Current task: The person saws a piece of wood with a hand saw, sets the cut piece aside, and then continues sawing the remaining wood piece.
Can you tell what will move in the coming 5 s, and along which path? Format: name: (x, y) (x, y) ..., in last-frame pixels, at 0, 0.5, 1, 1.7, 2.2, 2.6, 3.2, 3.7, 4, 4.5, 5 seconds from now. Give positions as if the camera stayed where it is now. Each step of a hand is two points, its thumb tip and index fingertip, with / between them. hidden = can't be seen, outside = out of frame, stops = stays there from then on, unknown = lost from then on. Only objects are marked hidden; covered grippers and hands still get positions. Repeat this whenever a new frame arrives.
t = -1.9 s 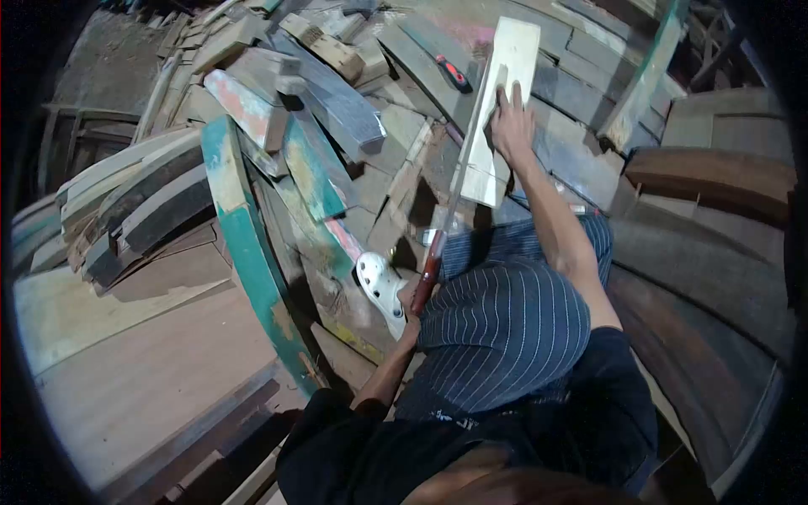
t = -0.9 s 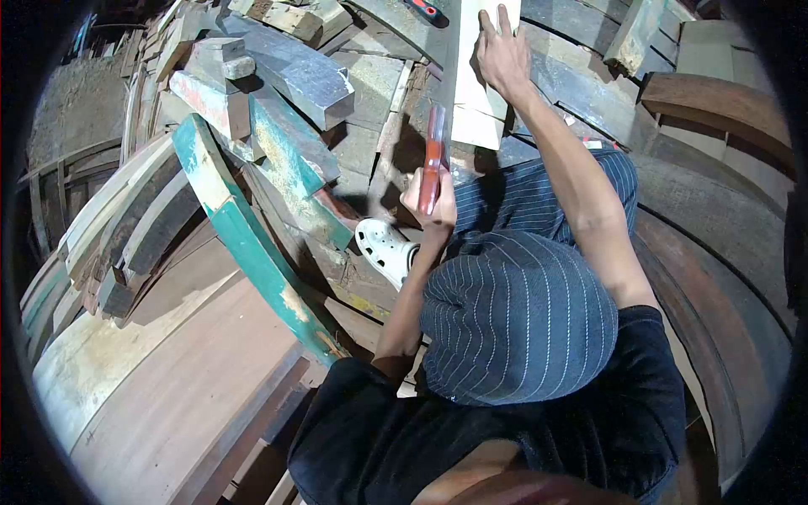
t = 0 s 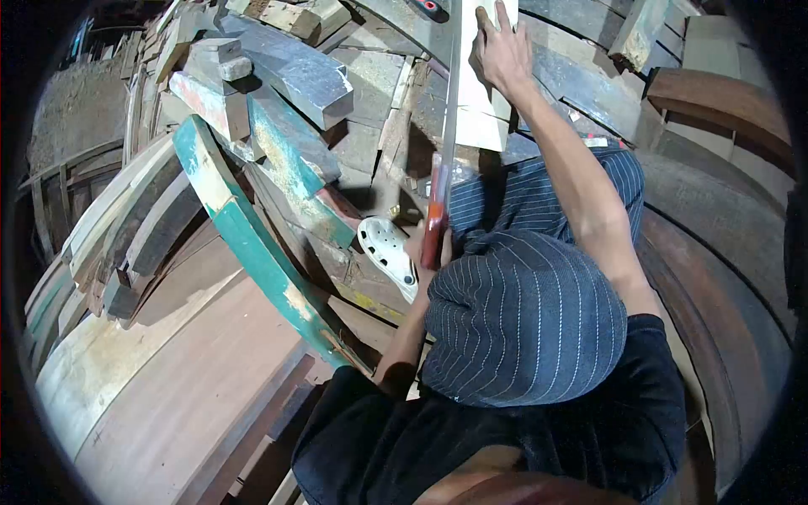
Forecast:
hand saw with red-brown handle: (447, 145) (449, 87) (447, 186) (446, 182) (443, 174) (448, 132) (445, 160) (439, 194) (445, 142) (443, 200) (451, 149)
left hand: (445, 223)/(441, 225) (449, 165)/(445, 171) (448, 251)/(444, 252) (445, 251)/(439, 249) (437, 261)/(434, 255) (450, 221)/(444, 215) (443, 235)/(439, 233) (432, 280)/(427, 275) (446, 228)/(438, 223) (434, 302)/(429, 301) (456, 232)/(450, 223)

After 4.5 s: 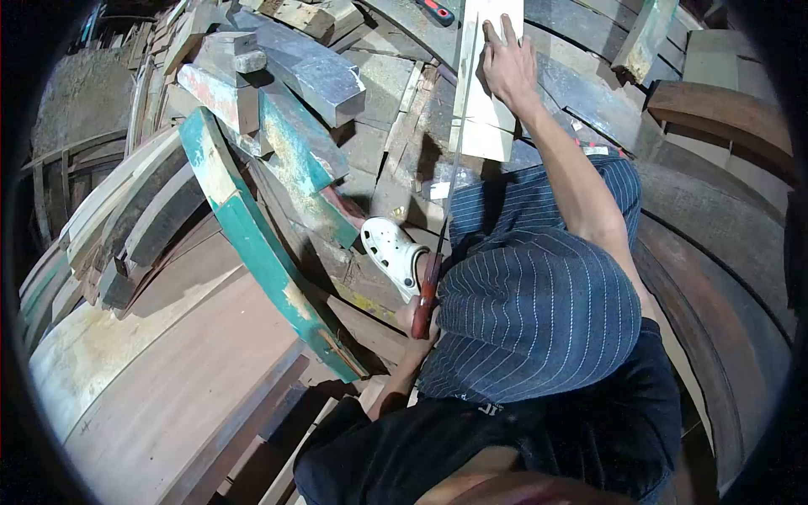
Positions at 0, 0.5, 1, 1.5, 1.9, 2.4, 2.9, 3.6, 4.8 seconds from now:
hand saw with red-brown handle: (448, 202) (458, 152) (457, 173) (451, 112) (450, 161) (447, 121) (448, 153) (450, 157) (449, 140)
left hand: (436, 302)/(430, 301) (461, 233)/(454, 224) (455, 248)/(451, 240) (457, 190)/(450, 187) (449, 232)/(446, 233) (449, 189)/(445, 196) (447, 227)/(448, 225) (450, 228)/(447, 227) (449, 213)/(447, 210)

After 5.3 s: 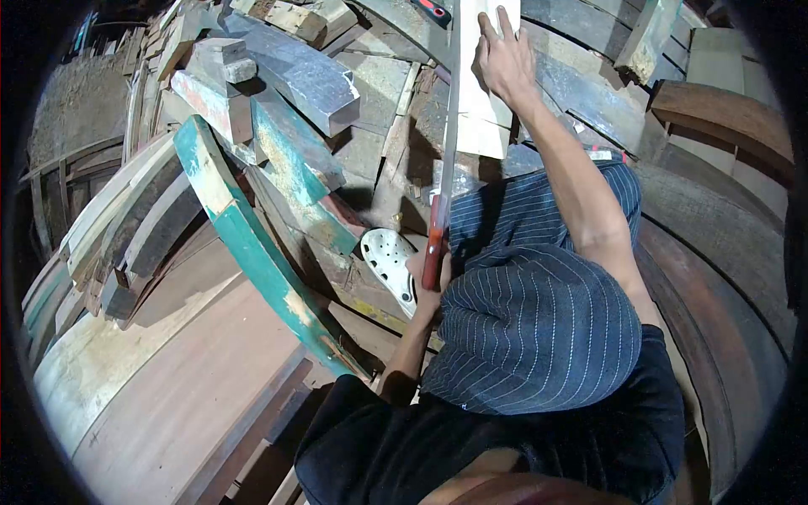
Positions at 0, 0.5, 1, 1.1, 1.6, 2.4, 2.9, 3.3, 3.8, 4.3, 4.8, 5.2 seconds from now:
hand saw with red-brown handle: (447, 170) (446, 137) (449, 126) (445, 134) (445, 142) (419, 166) (382, 172) (371, 175) (295, 167) (217, 249) (446, 13) outside
pale wooden plank: (485, 71) (484, 70) (484, 68) (482, 69) (481, 69) (480, 60) (481, 55) (472, 53) (489, 53) (546, 43) (573, 24) (572, 34)
left hand: (448, 246)/(444, 242) (452, 215)/(446, 212) (449, 196)/(447, 200) (448, 210)/(445, 211) (450, 216)/(444, 211) (411, 244)/(412, 241) (387, 252)/(387, 248) (383, 256)/(382, 247) (325, 297)/(347, 306) (330, 404)/(353, 410) (373, 353)/(394, 363) (376, 353)/(393, 368)
right hand: (486, 40)/(486, 17) (485, 40)/(484, 15) (488, 38)/(491, 14) (488, 38)/(491, 14) (488, 36)/(490, 11) (484, 35)/(484, 11) (478, 46)/(481, 18) (494, 148)/(472, 104) (525, 102)/(526, 70) (570, 80)/(599, 47) (585, 48)/(611, 25) (593, 61)/(619, 37)

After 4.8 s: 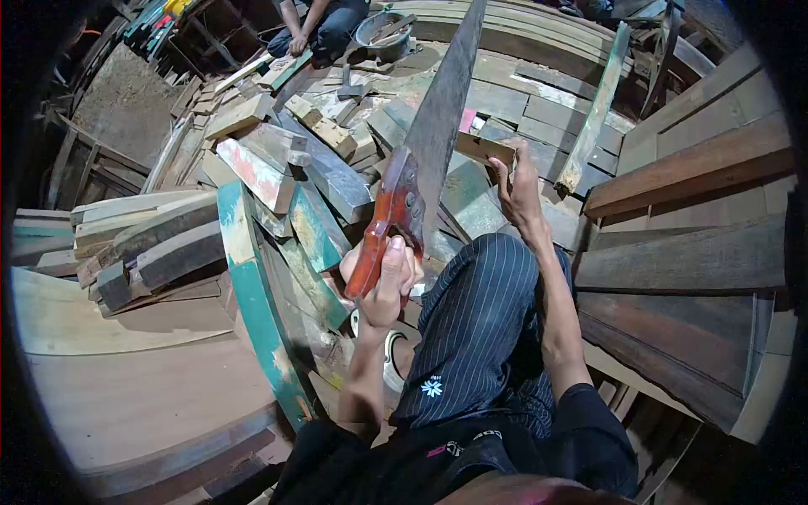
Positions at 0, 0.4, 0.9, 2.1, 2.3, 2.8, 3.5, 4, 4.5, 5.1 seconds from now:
hand saw with red-brown handle: (429, 141) (427, 138) (440, 145) (432, 141) (440, 141) (426, 173) (422, 163) (418, 200) (437, 183) (429, 173)
pale wooden plank: (485, 149) (484, 154) (488, 156) (484, 155) (486, 157) (473, 169) (473, 167) (469, 161) (482, 161) (474, 172)
left hand: (394, 241)/(397, 268) (394, 245)/(396, 273) (404, 244)/(404, 275) (391, 234)/(398, 274) (399, 233)/(402, 271) (412, 275)/(413, 295) (409, 260)/(408, 285) (394, 315)/(395, 338) (416, 287)/(415, 314) (417, 269)/(420, 287)
right hand: (490, 159)/(502, 145) (494, 164)/(506, 150) (493, 165)/(506, 150) (489, 167)/(502, 152) (490, 167)/(503, 152) (478, 181)/(492, 162) (465, 189)/(474, 166) (469, 176)/(480, 155) (481, 178)/(491, 157) (475, 192)/(478, 169)

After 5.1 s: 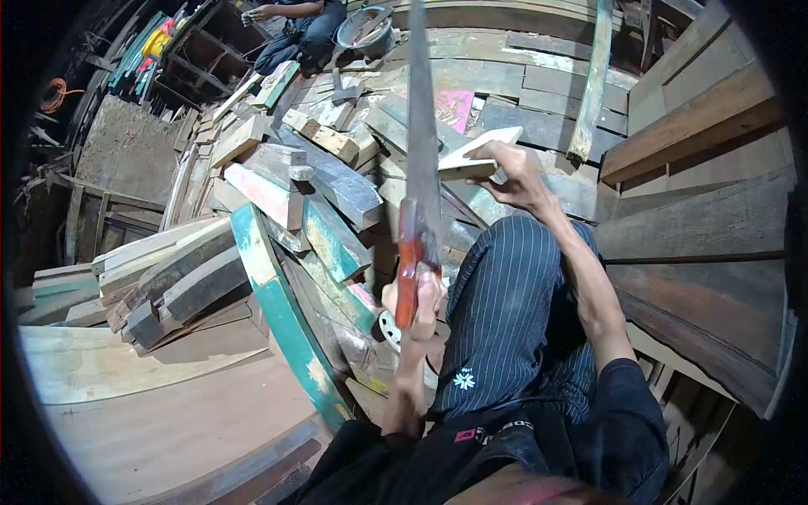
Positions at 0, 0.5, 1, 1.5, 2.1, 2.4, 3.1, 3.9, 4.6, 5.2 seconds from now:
hand saw with red-brown handle: (423, 170) (423, 172) (425, 183) (427, 159) (385, 122) (422, 81) (477, 52) (494, 63) (557, 109) (562, 115)
pale wooden plank: (473, 159) (473, 144) (479, 110) (492, 101) (467, 114) (492, 94) (515, 89) (527, 98) (476, 187) (476, 187)
left hand: (426, 273)/(432, 290) (423, 285)/(428, 308) (419, 299)/(427, 303) (413, 272)/(419, 297) (333, 170)/(334, 201) (372, 153)/(369, 185) (413, 72)/(404, 110) (478, 111)/(468, 134) (658, 183)/(621, 176) (716, 221)/(632, 148)
right hand: (478, 180)/(476, 155) (472, 150)/(483, 128) (475, 118)/(491, 102) (486, 101)/(504, 88) (464, 122)/(480, 101) (487, 92)/(506, 75) (510, 77)/(530, 63) (547, 98)/(567, 65) (637, 276)/(645, 199) (610, 298)/(670, 219)

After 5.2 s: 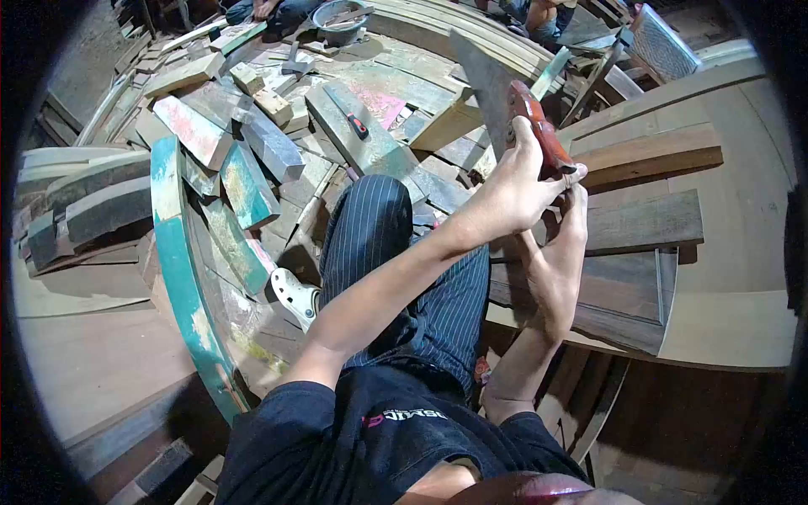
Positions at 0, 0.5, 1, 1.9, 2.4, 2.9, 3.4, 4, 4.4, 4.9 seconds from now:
hand saw with red-brown handle: (502, 104) (501, 101) (515, 129) (518, 152) (516, 161) (523, 152) (523, 168) (513, 176) (528, 173) (516, 178)
pale wooden plank: (451, 122) (451, 122) (454, 115) (466, 140) (467, 145) (465, 141) (466, 149) (466, 145) stops
left hand: (584, 170)/(537, 134) (572, 173)/(550, 152) (453, 140)/(446, 93) (465, 146)/(460, 143) (463, 153)/(452, 140) (462, 150)/(463, 143) (463, 153)/(460, 147) (463, 155)/(451, 144) (471, 154)/(454, 148) (465, 151)/(453, 144)
right hand: (513, 217)/(555, 172) (518, 179)/(550, 157) (531, 201)/(553, 186) (512, 214)/(509, 221) (500, 233)/(506, 242) (519, 227)/(518, 233) (515, 245)/(518, 256) (496, 255)/(499, 266) (535, 256)/(532, 267) (502, 259)/(511, 270)

